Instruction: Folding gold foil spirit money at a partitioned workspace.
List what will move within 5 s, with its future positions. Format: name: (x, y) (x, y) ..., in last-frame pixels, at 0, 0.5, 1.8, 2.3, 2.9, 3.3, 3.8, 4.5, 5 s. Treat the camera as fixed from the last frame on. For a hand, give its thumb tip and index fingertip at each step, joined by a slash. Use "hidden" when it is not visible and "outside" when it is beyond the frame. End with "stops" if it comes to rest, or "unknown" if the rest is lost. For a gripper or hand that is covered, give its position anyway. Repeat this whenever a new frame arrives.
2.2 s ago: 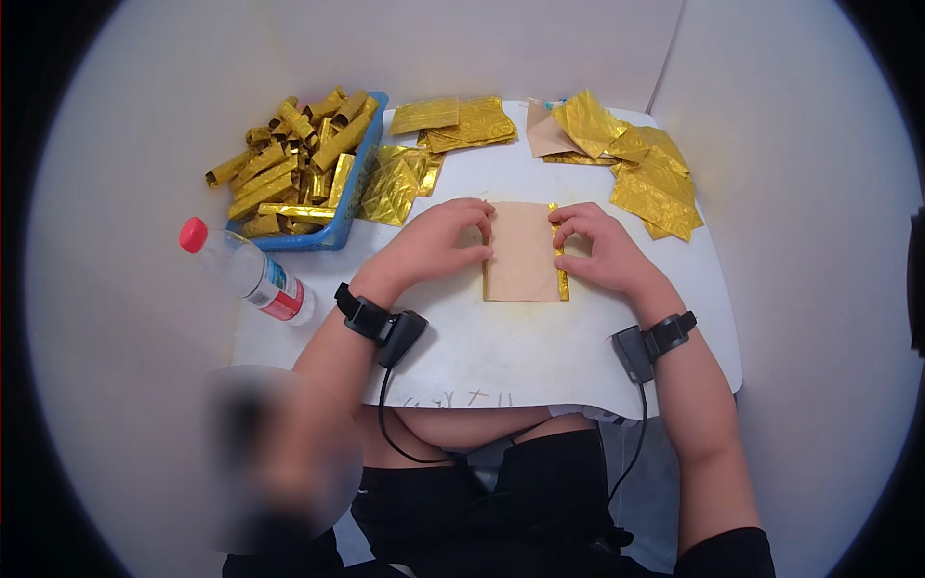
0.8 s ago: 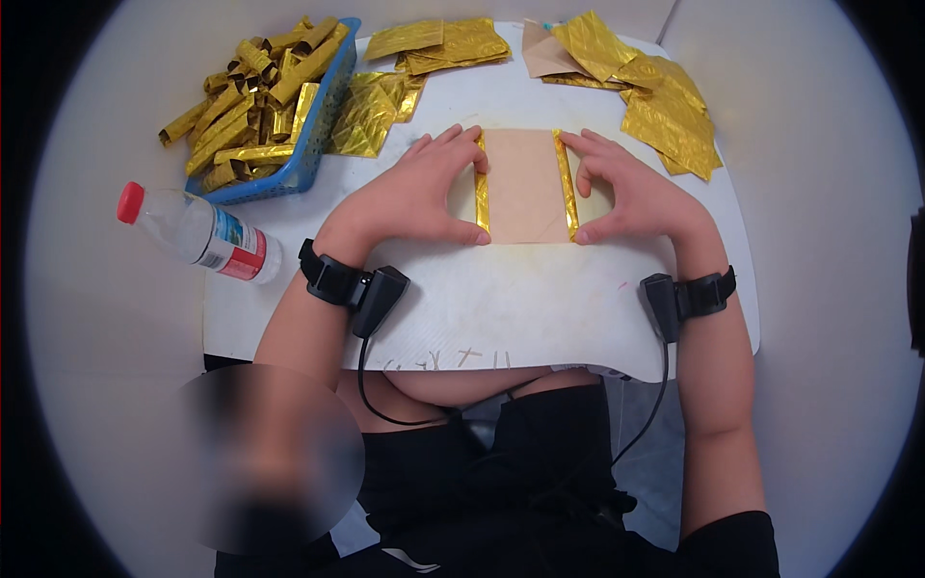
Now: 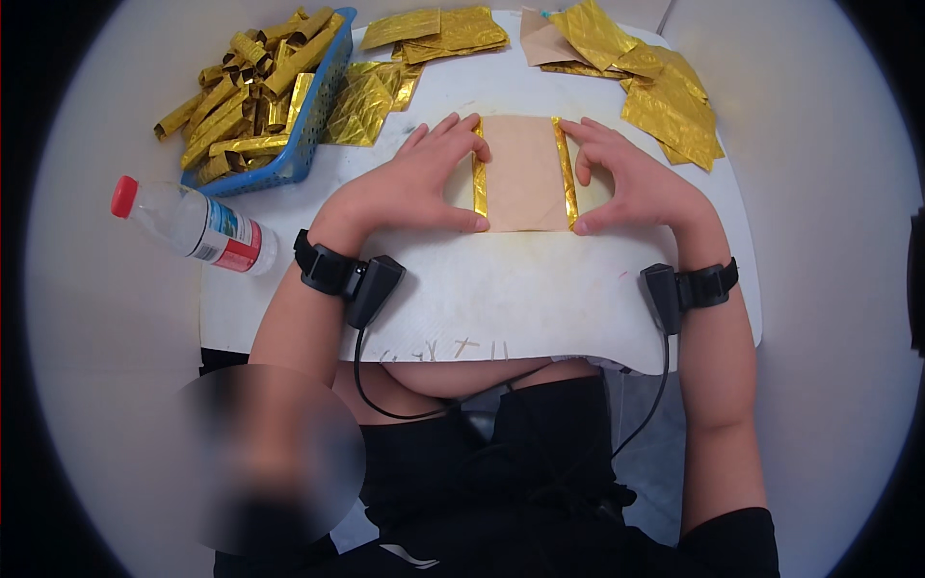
gold foil paper sheet with tan backing: (523, 173) (533, 163) (535, 146) (525, 133) (529, 132) (527, 131) (532, 142) (531, 151) (537, 140)
left hand: (478, 225)/(478, 160) (480, 210)/(478, 177) (485, 164)/(477, 165) (488, 157)/(479, 159) (487, 157)/(481, 157) (484, 175)/(481, 156) (477, 187)/(482, 176) (481, 204)/(483, 189) (482, 193)/(484, 174)
right hand: (583, 227)/(596, 184) (587, 218)/(602, 179) (578, 217)/(592, 185) (585, 191)/(592, 169) (592, 175)/(594, 162) (585, 171)/(592, 158) (592, 185)/(592, 177) (589, 197)/(587, 187) (586, 189)/(585, 181)

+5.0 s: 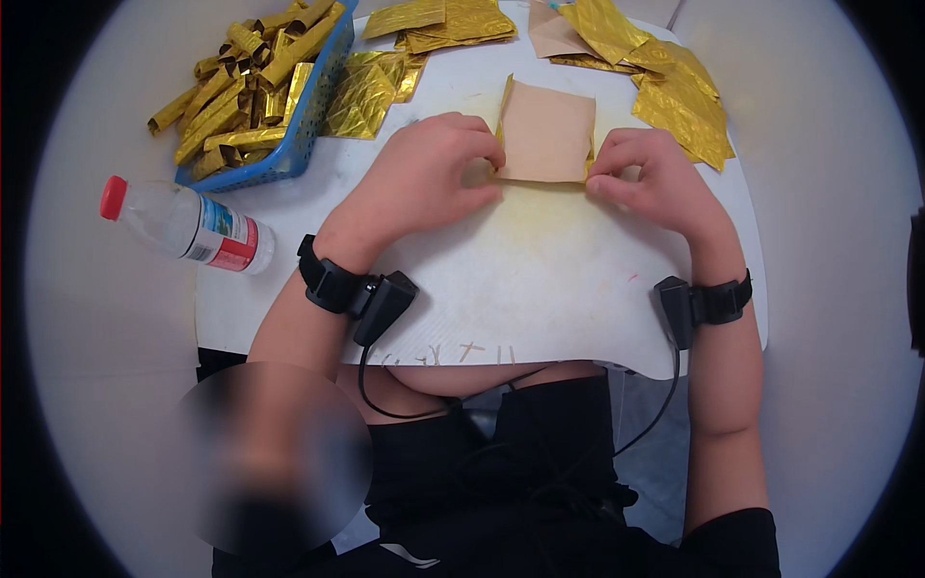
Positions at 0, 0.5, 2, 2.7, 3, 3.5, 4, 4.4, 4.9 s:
gold foil paper sheet with tan backing: (546, 134) (550, 122) (540, 142) (544, 138) (542, 136) (541, 133) (541, 134) (553, 128) (586, 124)
left hand: (488, 188)/(490, 168) (486, 160)/(488, 147) (489, 188)/(487, 184) (496, 178)/(483, 172) (494, 176)/(483, 176) (488, 173)/(472, 169) (499, 192)/(516, 188) (521, 209)/(517, 195) (540, 165)/(522, 117)
right hand: (596, 186)/(595, 178) (599, 171)/(599, 164) (588, 193)/(596, 185) (589, 186)/(601, 188) (588, 183)/(605, 187) (585, 186)/(615, 187) (590, 188)/(609, 184) (586, 188)/(611, 187) (562, 182)/(591, 188)

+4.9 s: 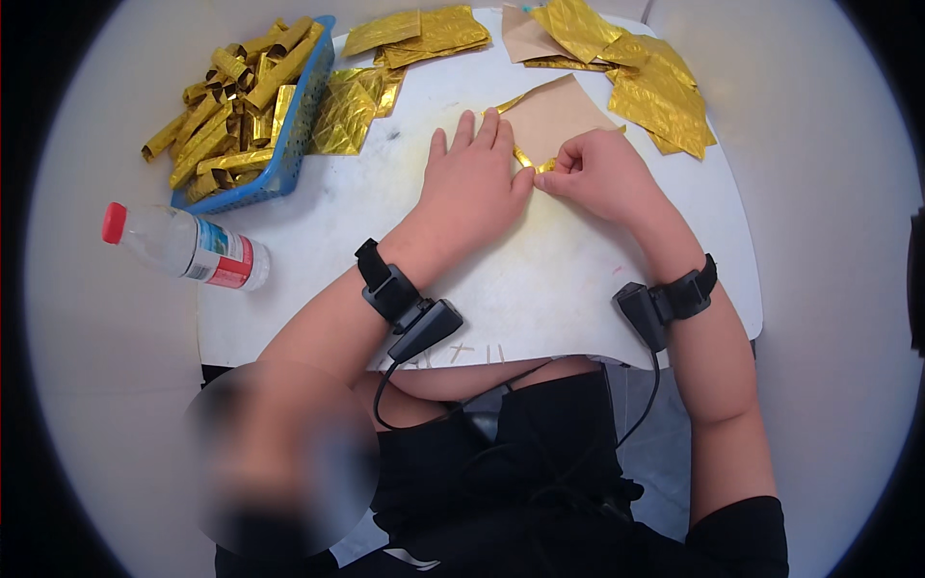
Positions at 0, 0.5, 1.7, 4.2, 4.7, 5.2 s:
gold foil paper sheet with tan backing: (561, 126) (556, 120) (568, 157) (579, 161) (591, 195) (593, 200)
left hand: (519, 169)/(499, 124) (516, 147)/(497, 101) (558, 190)/(518, 129) (545, 201)/(510, 122) (532, 221)/(548, 152) (520, 206)/(538, 180)
right hand: (541, 184)/(571, 188) (550, 183)/(568, 186) (542, 142)/(563, 102) (571, 167)/(570, 105) (582, 179)/(571, 167) (595, 164)/(575, 154)

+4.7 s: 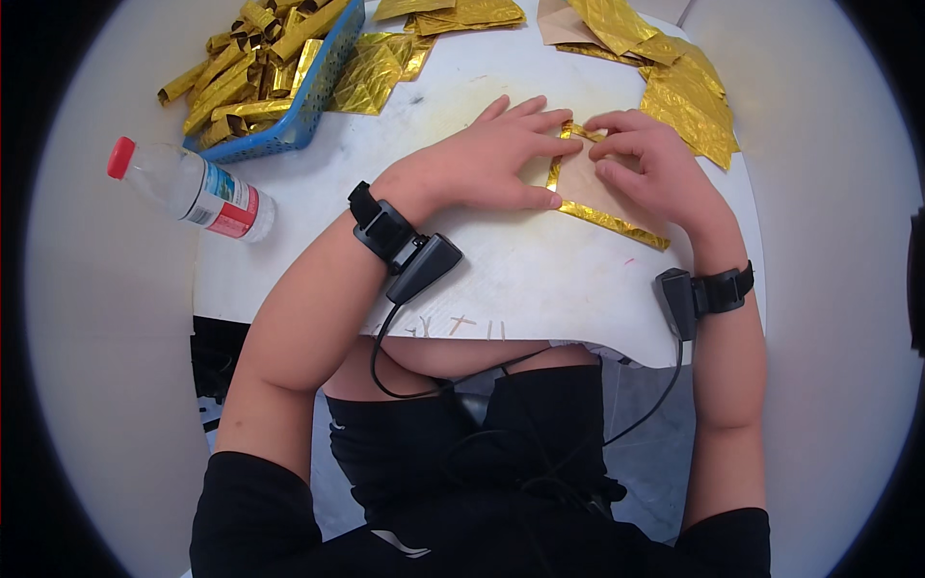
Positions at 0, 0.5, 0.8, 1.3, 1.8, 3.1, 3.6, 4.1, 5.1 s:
gold foil paper sheet with tan backing: (613, 184) (615, 189) (602, 192) (576, 204) (571, 197) (568, 153) (571, 137) (573, 130) (573, 127)
left hand: (550, 202)/(574, 136) (541, 184)/(561, 161) (526, 166)/(545, 158) (511, 148)/(528, 148) (523, 138)/(536, 137) (519, 203)/(503, 177) (527, 171)/(518, 163) (522, 163)/(522, 153) (523, 163)/(520, 156)
right hand: (606, 167)/(596, 153) (621, 153)/(602, 140) (622, 154)/(601, 140) (616, 154)/(600, 143) (613, 158)/(601, 153) (617, 175)/(625, 164) (621, 198)/(623, 178) (619, 197)/(626, 177) (617, 186)/(621, 176)

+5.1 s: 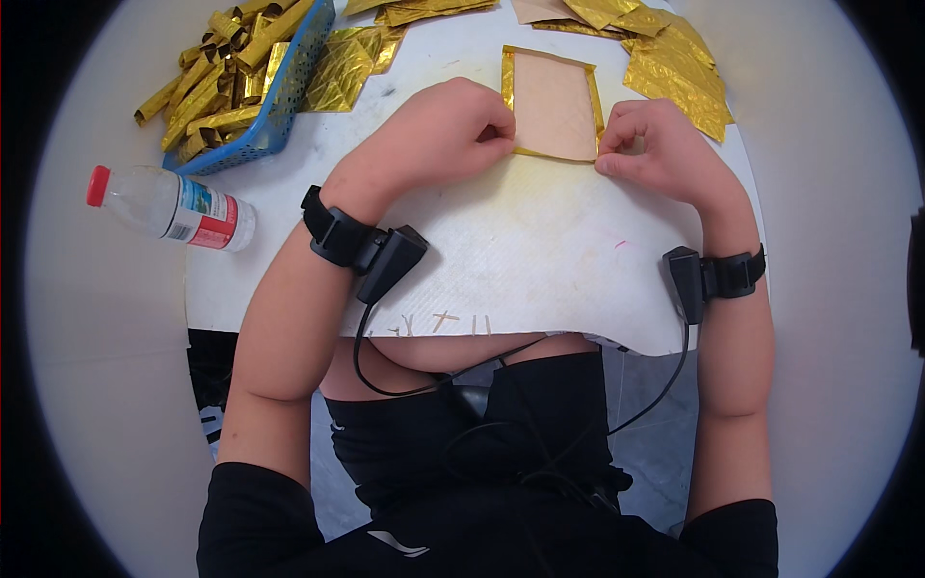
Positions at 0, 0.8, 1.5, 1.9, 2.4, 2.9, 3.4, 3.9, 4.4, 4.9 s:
gold foil paper sheet with tan backing: (554, 105) (551, 103) (550, 104) (551, 103) (554, 93) (571, 90) (571, 99) (557, 109) stops
left hand: (502, 147)/(499, 140) (511, 142)/(491, 142) (507, 143)/(476, 139) (516, 147)/(518, 145) (519, 151)/(528, 144) (533, 142)/(516, 110) (516, 123)/(503, 62) (496, 127)/(503, 67) stops
right hand: (604, 165)/(609, 154) (595, 154)/(614, 151) (592, 154)/(624, 155) (601, 152)/(622, 149) (596, 148)/(615, 149) (568, 147)/(569, 142) (617, 101)/(610, 93) (626, 120)/(608, 110) (614, 125)/(602, 66) (594, 127)/(591, 74)

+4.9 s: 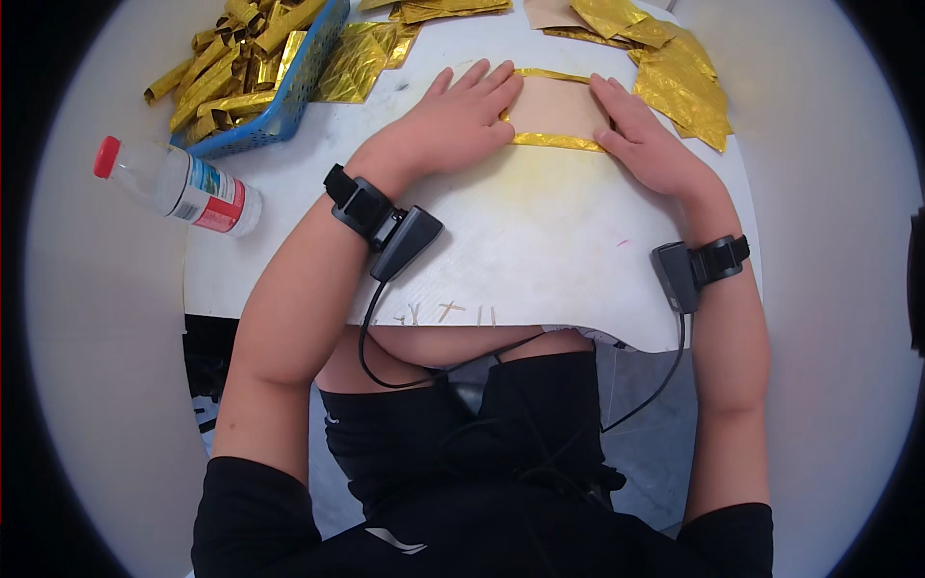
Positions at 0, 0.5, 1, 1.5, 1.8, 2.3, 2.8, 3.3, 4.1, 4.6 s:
gold foil paper sheet with tan backing: (556, 110) (559, 102) (556, 100) (549, 98) (553, 99) (546, 96) (549, 93) (537, 88) (543, 89) (553, 97)
left hand: (503, 126)/(514, 76) (536, 106)/(514, 58) (526, 99)/(517, 61) (518, 92)/(507, 57) (524, 93)/(514, 63) (489, 86)/(495, 57) (505, 108)/(493, 95) (494, 102)/(485, 94) (498, 112)/(487, 91) (513, 127)/(500, 103)
right hand: (596, 130)/(595, 80) (576, 123)/(590, 80) unknown

